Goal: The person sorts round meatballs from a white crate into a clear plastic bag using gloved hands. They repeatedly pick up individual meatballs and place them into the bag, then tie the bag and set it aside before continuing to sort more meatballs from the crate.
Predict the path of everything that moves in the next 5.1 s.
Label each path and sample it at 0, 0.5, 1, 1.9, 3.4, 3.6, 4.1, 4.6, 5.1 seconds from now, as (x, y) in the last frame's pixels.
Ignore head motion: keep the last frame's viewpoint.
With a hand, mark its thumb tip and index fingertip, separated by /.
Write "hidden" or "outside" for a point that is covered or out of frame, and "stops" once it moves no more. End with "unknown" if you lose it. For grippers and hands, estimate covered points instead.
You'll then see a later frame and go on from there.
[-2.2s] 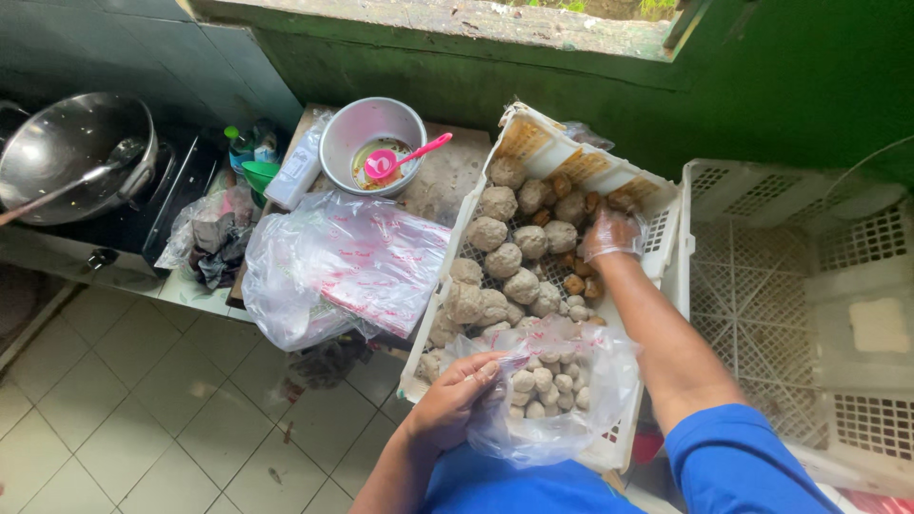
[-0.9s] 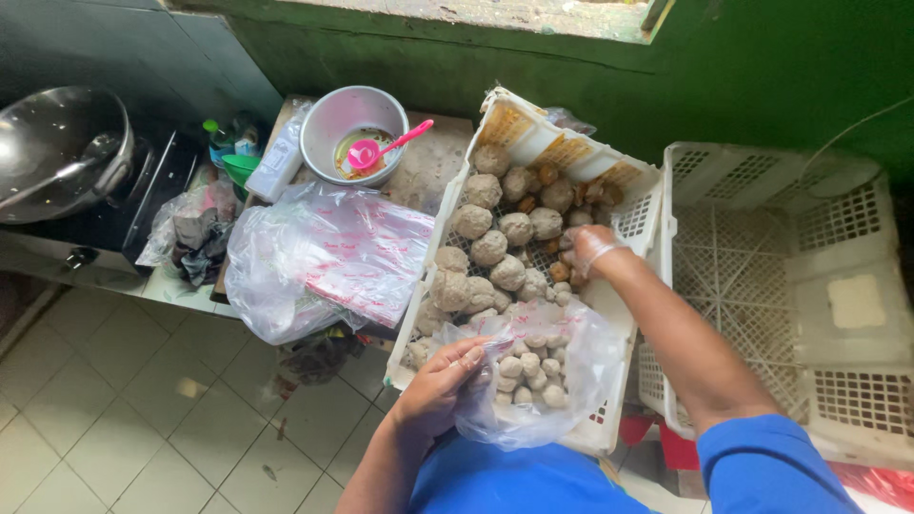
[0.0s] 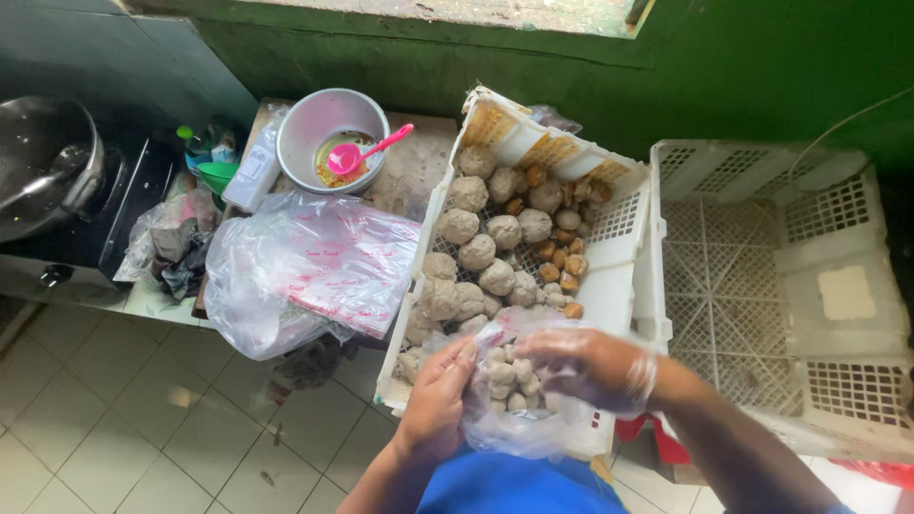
clear plastic bag of small meatballs: (520, 385) (520, 378) (514, 378) (507, 387) (517, 370) (515, 370) (515, 366) (519, 367) (516, 374)
left hand: (472, 353)/(496, 347) (461, 362)/(481, 358) (456, 361)/(478, 354) (455, 358)/(480, 345) (458, 356)/(479, 347) (460, 359)/(483, 350) (458, 345)/(479, 333) (459, 352)/(478, 342) (471, 371)/(497, 373)
right hand: (547, 387)/(520, 355) (585, 236)/(585, 228) (574, 223)/(576, 221) (543, 390)/(526, 356) (581, 247)/(582, 244) (575, 242)/(578, 238) (539, 347)/(523, 327) (574, 223)/(575, 226) (569, 220)/(572, 219)

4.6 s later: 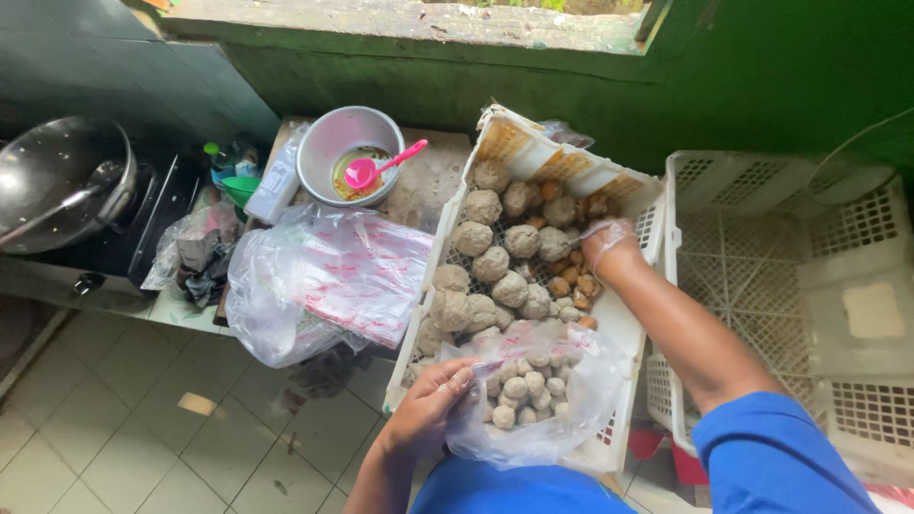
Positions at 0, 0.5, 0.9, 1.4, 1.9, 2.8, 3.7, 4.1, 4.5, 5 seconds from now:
clear plastic bag of small meatballs: (531, 393) (528, 401) (524, 396) (522, 390) (529, 378) (533, 376) (529, 395) (527, 396) (516, 411) (498, 409)
left hand: (469, 376)/(489, 365) (481, 397)/(508, 400) (477, 388)/(504, 383) (472, 370)/(493, 366) (475, 372)/(495, 367) (479, 373)/(503, 370) (491, 446)/(497, 464) (505, 447)/(511, 463) (494, 445)/(507, 458) (473, 466)/(480, 478)
right hand: (590, 241)/(591, 243) (584, 237)/(588, 236) (591, 270)/(592, 270) (556, 262)/(546, 258) (623, 224)/(618, 214) (585, 182)/(575, 175) (573, 286)/(562, 284) (573, 305)/(579, 301) (557, 310)/(558, 292) (551, 309)/(549, 296)

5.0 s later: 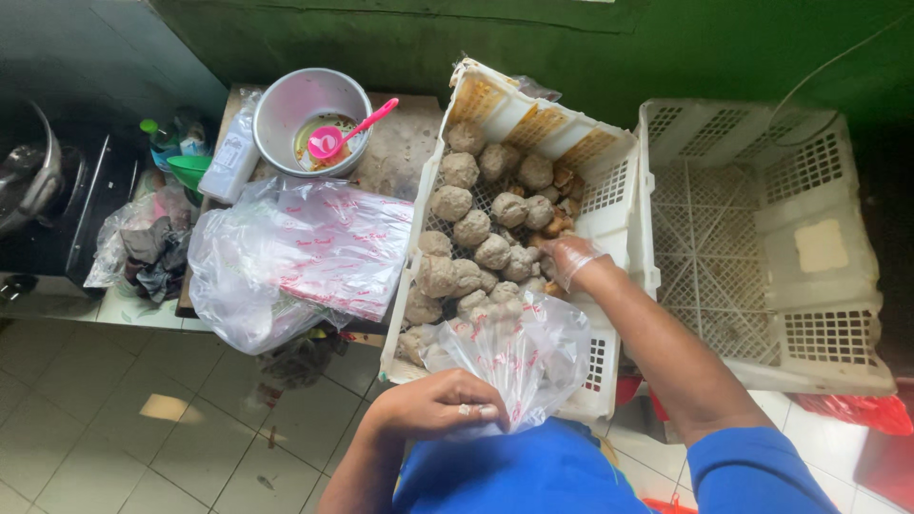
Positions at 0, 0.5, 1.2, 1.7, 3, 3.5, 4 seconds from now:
clear plastic bag of small meatballs: (511, 360) (537, 331) (549, 335) (542, 335) (514, 363) (494, 357) (481, 354)
left hand: (493, 417)/(499, 429) (510, 393)/(509, 413) (517, 380)/(516, 400) (510, 378)/(512, 399) (472, 348)/(487, 319) (467, 334)/(490, 319) (447, 335)/(474, 322)
right hand: (542, 264)/(539, 252) (561, 261)/(555, 253) (556, 238)/(552, 229) (574, 276)/(568, 269) (582, 305)/(567, 290) (517, 376)/(509, 366) (551, 371)/(543, 355)

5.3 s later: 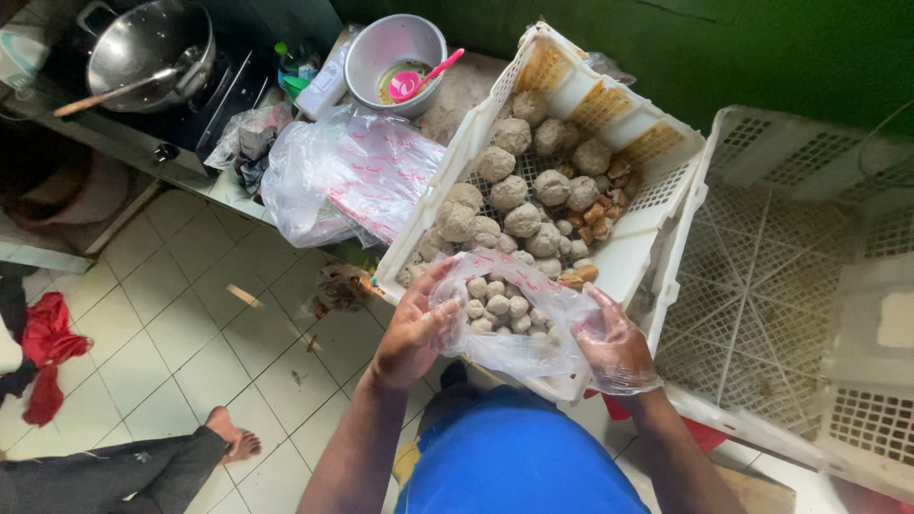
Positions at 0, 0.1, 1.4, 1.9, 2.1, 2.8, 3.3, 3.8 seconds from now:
clear plastic bag of small meatballs: (507, 311) (520, 316) (415, 284) (442, 247) (470, 259) (466, 280) (463, 271) (51, 223)
left hand: (455, 302)/(463, 256) (454, 309)/(452, 270) (465, 302)/(498, 262) (386, 189)/(446, 173) (421, 219)/(469, 212) (490, 204)/(505, 224) (499, 147)/(530, 145) outside/(13, 130)
right hand: (575, 330)/(591, 288) (591, 329)/(603, 292) (639, 340)/(631, 343) (531, 326)/(536, 314) (536, 328)/(543, 316) (542, 338)/(546, 331) (545, 333)/(549, 326) (536, 330)/(539, 324)

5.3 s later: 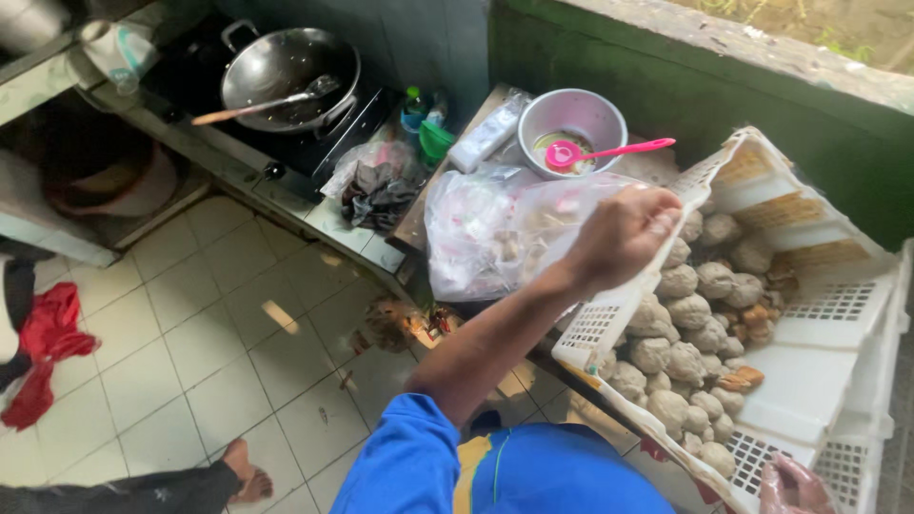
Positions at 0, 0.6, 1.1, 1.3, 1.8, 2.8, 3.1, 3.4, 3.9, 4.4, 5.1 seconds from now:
clear plastic bag of small meatballs: (543, 236) (536, 172) (397, 166) (341, 164) (374, 181) (395, 190) stops
oblong golden fried piece: (740, 380) (740, 380) (740, 380) (740, 380) (740, 380) (724, 387) (720, 385) (723, 386) (808, 299) hidden hidden
left hand: (671, 215)/(675, 211) (581, 21)/(577, 32) unknown
right hand: (770, 448)/(780, 443) (754, 427)/(766, 424) (749, 426)/(763, 425) (749, 426)/(763, 428) (762, 463)/(778, 457) (793, 401)/(784, 394) (793, 395)/(776, 383) (760, 410)/(775, 392) (815, 320)/(842, 303) (657, 321)/(666, 291) (660, 319)/(672, 284)

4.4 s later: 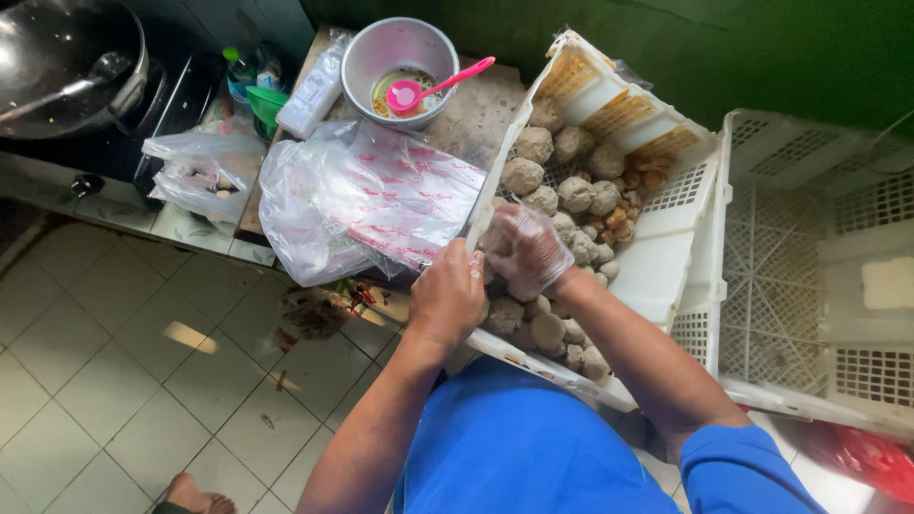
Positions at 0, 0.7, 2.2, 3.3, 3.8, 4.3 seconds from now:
large grey meatball: hidden (498, 236) (524, 277) stops
right hand: (494, 250)/(494, 218) (499, 247)/(506, 208) (515, 290)/(528, 266) (534, 282)/(548, 259) (594, 244)/(601, 224) (572, 261)/(585, 223)

